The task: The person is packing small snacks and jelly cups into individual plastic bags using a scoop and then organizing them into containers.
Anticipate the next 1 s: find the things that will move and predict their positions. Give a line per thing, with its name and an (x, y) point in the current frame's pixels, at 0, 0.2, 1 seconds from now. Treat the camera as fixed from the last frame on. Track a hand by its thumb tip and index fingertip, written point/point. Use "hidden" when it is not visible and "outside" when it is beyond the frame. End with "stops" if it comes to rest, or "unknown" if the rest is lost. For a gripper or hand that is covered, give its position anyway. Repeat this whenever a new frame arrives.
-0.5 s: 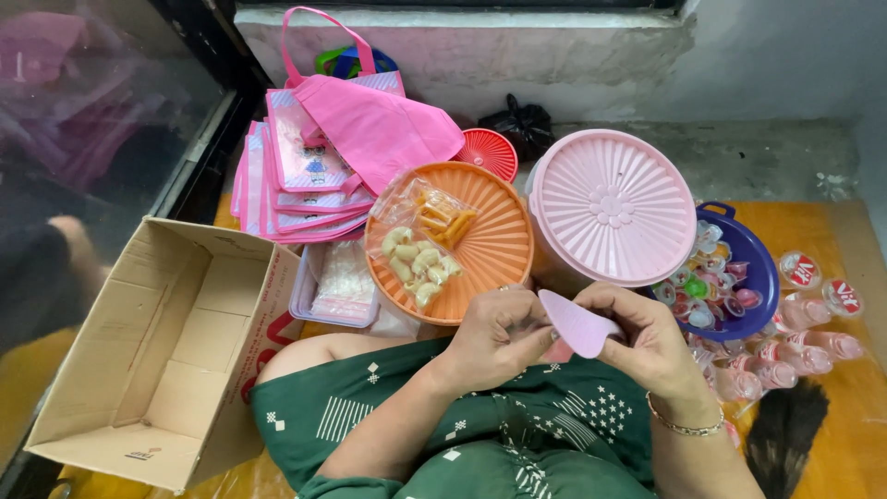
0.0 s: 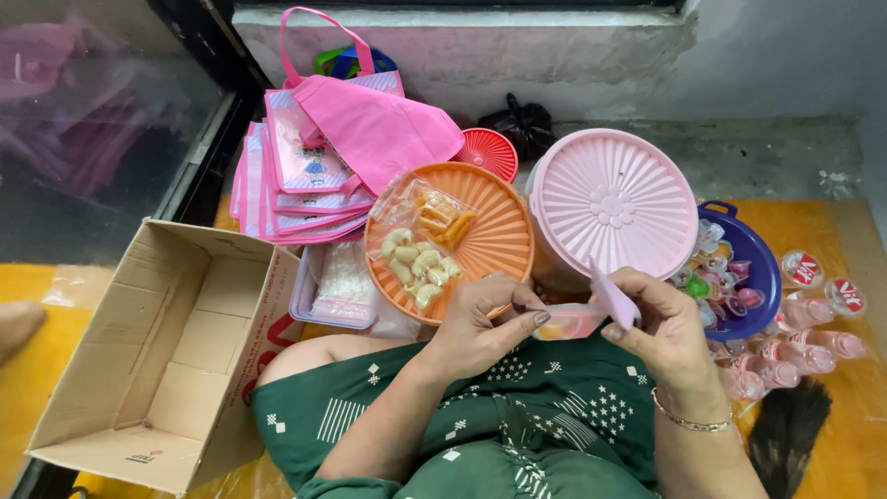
lilac plastic scoop: (613, 297) (567, 325) (546, 345)
left hand: (545, 313)/(546, 313) (554, 328)/(549, 331) (555, 325)/(545, 335)
right hand: (594, 329)/(599, 292) (574, 347)/(576, 315) (580, 333)/(569, 340)

